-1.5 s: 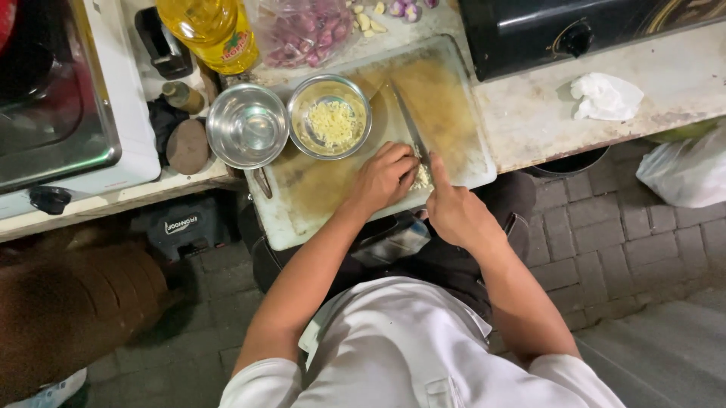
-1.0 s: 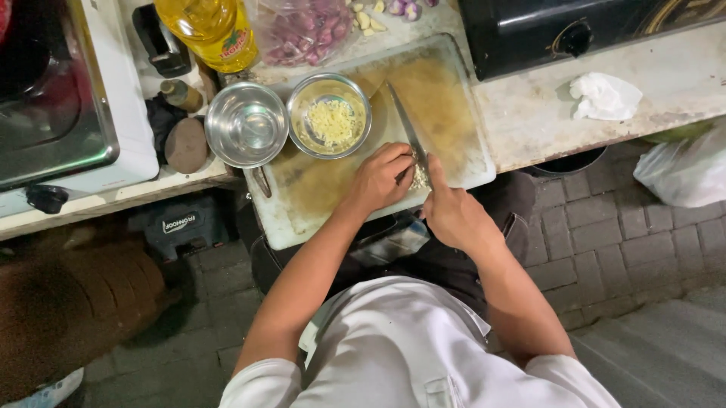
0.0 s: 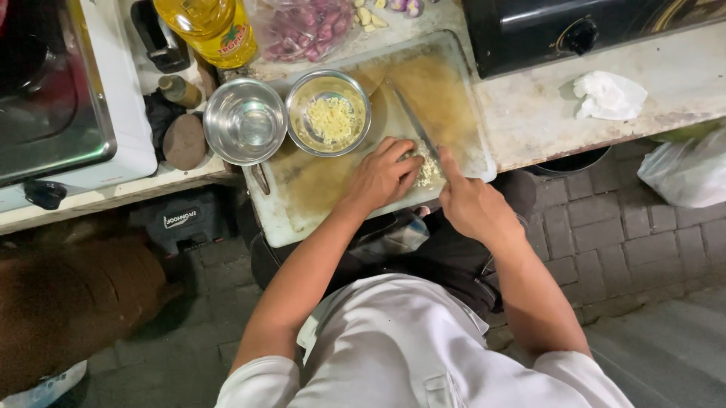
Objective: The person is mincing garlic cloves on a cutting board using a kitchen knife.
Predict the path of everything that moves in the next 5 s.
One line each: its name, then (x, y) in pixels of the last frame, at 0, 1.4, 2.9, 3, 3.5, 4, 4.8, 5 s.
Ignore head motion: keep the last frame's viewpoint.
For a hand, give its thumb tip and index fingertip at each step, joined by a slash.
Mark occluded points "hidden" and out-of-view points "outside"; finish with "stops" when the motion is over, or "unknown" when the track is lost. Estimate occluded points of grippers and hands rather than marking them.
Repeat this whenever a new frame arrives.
black-handled kitchen knife: (431, 148) (420, 146) (405, 149) (405, 152) (422, 162) (350, 95) (329, 64) (330, 71)
left hand: (414, 166)/(421, 164) (414, 162)/(410, 164) (401, 152)/(401, 156) (400, 151)/(401, 153) (398, 160)/(408, 149) (313, 64)/(322, 57) (343, 78)/(321, 107) (353, 94)/(341, 114)
right hand: (449, 193)/(441, 153) (434, 200)/(433, 156) (416, 203)/(420, 163) (413, 209)/(418, 171) (433, 206)/(454, 153) (381, 128)/(372, 116) (368, 92)/(360, 74) (368, 95)/(362, 76)

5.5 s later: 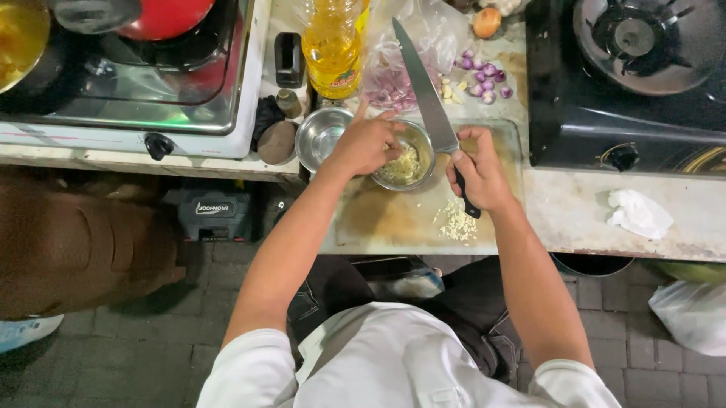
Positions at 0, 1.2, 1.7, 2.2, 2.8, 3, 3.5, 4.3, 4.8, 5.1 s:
black-handled kitchen knife: (439, 127) (499, 235) (495, 235) (491, 233) (489, 246) (480, 243) (464, 224) (457, 210) (460, 209) (463, 211)
left hand: (400, 152)/(398, 152) (383, 139)/(386, 145) (394, 147)/(389, 157) (400, 145)/(390, 159) (462, 220)/(465, 220) (448, 220)/(448, 221) (451, 220)/(444, 221) (445, 220)/(443, 220) stops
right hand: (460, 153)/(461, 136) (507, 270)/(509, 261) (502, 272)/(505, 263) (498, 270)/(501, 259) (497, 287)/(502, 254) (487, 284)/(489, 253) (469, 259)/(469, 228) (460, 246)/(461, 219) stops

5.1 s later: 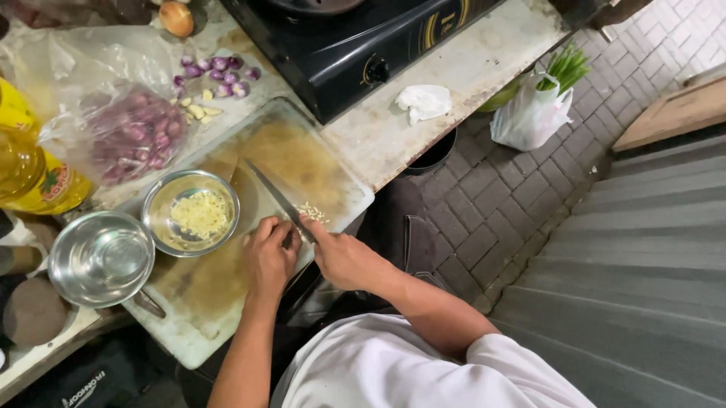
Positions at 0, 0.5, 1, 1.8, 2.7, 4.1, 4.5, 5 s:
black-handled kitchen knife: (294, 215) (294, 214) (303, 216) (209, 209) (395, 192) (303, 257) (284, 261) (305, 266)
left hand: (294, 231)/(292, 229) (297, 230)/(295, 228) (288, 223)/(289, 224) (256, 236)/(248, 203) (184, 222)/(199, 207) (296, 194)/(260, 180) (209, 185)/(157, 175) (74, 230)/(116, 167)
right hand: (320, 249)/(304, 224) (321, 248)/(303, 224) (324, 243)/(316, 210) (283, 232)/(288, 216) (421, 221)/(420, 202) (315, 275)/(311, 262) (315, 292)/(304, 275) (343, 290)/(332, 279)

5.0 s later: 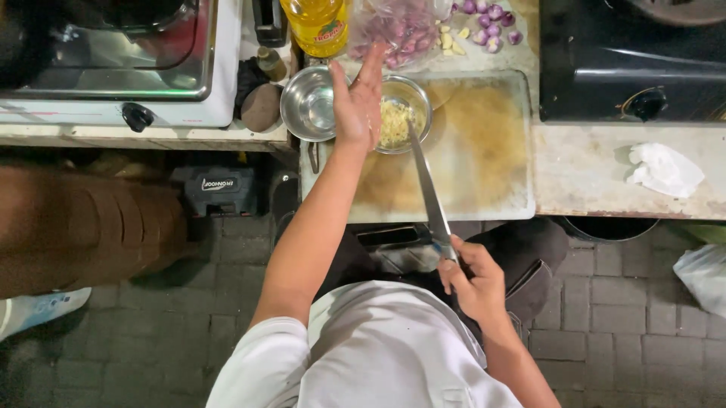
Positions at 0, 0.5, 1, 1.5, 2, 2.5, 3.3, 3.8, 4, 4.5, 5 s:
black-handled kitchen knife: (437, 218) (410, 200) (418, 198) (411, 181) (427, 189) (467, 212) (529, 205) (491, 188) (483, 196) (476, 198) (464, 202)
left hand: (329, 66)/(377, 42) (309, 70)/(375, 33) (305, 68)/(376, 25) (300, 96)/(391, 71) (310, 98)/(369, 73) (432, 58)/(424, 73) (485, 163)/(485, 164) (487, 144)/(486, 137) (535, 174)/(541, 151) (530, 166)/(546, 139) (519, 172)/(531, 137)
right hand: (450, 261)/(449, 245) (426, 239)/(426, 219) (433, 237)/(433, 218) (427, 223)/(428, 201) (438, 226)/(439, 204) (476, 255)/(476, 231) (519, 251)/(528, 228) (490, 236)/(486, 206) (486, 235)/(478, 206) (477, 235)/(469, 202) (467, 240)/(460, 206)

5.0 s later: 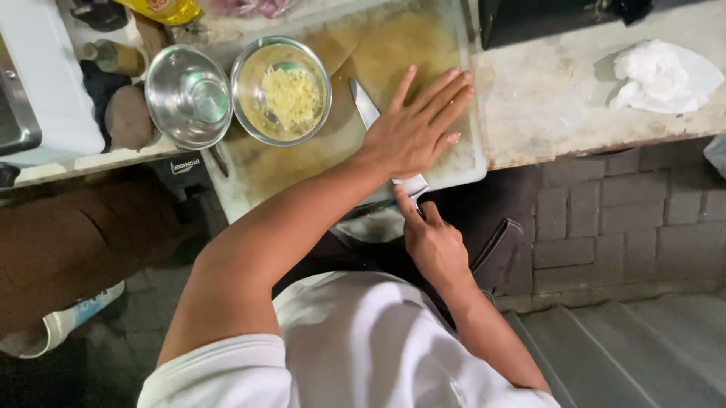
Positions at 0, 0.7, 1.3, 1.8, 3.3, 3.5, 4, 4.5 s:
black-handled kitchen knife: (406, 180) (408, 174) (407, 180) (407, 179) (450, 225) (447, 224) (428, 231) (430, 234)
peeled garlic cloves: hidden hidden (385, 180) (398, 182) (393, 176) (398, 175) (403, 171) (398, 175)
left hand: (462, 137)/(472, 86) (470, 135)/(484, 83) (381, 162)/(377, 157) (403, 188)/(392, 173) (374, 180)/(377, 182) (395, 183)/(399, 169) (403, 183)/(402, 172) (399, 179)/(398, 178)
right hand: (416, 223)/(400, 188) (411, 220)/(402, 183) (413, 232)/(401, 199) (416, 234)/(412, 196) (449, 270)/(455, 234) (446, 266)/(453, 229) (433, 274)/(433, 235) (437, 280)/(435, 241)

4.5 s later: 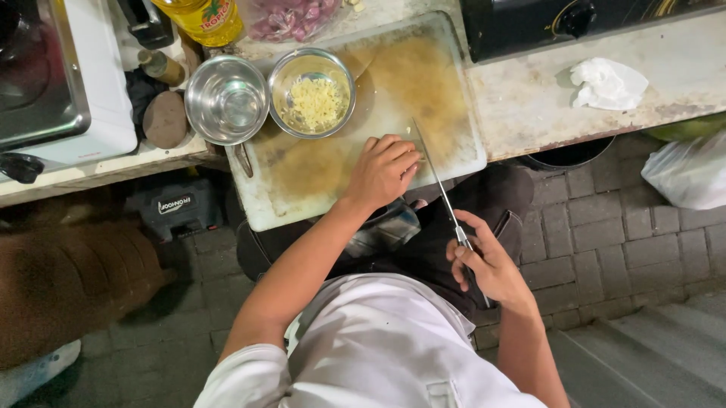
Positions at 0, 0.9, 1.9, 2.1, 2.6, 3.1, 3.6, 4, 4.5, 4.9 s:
black-handled kitchen knife: (449, 209) (446, 183) (430, 158) (417, 141) (412, 132) (406, 129) (405, 133) (403, 131) (398, 132) (397, 131)
peeled garlic cloves: (417, 156) (417, 141) (410, 142) (408, 138) (407, 142) (406, 142) (403, 144) (403, 145) (406, 135) (405, 134)
left hand: (417, 163)/(417, 161) (413, 145)/(416, 149) (407, 146)/(403, 156) (407, 146)/(398, 157) (400, 149)/(402, 155) (399, 151)/(396, 158) (398, 150)/(397, 157) (399, 154)/(397, 158) (398, 154)/(391, 161) (397, 152)/(390, 160)
right hand: (460, 251)/(454, 214) (460, 227)/(460, 191) (446, 197)/(438, 159) (434, 192)/(426, 148) (428, 177)/(421, 135) (421, 176)/(415, 132) (422, 182)/(414, 139) (421, 185)/(415, 141) (415, 186)/(409, 142) (412, 181)/(408, 138)

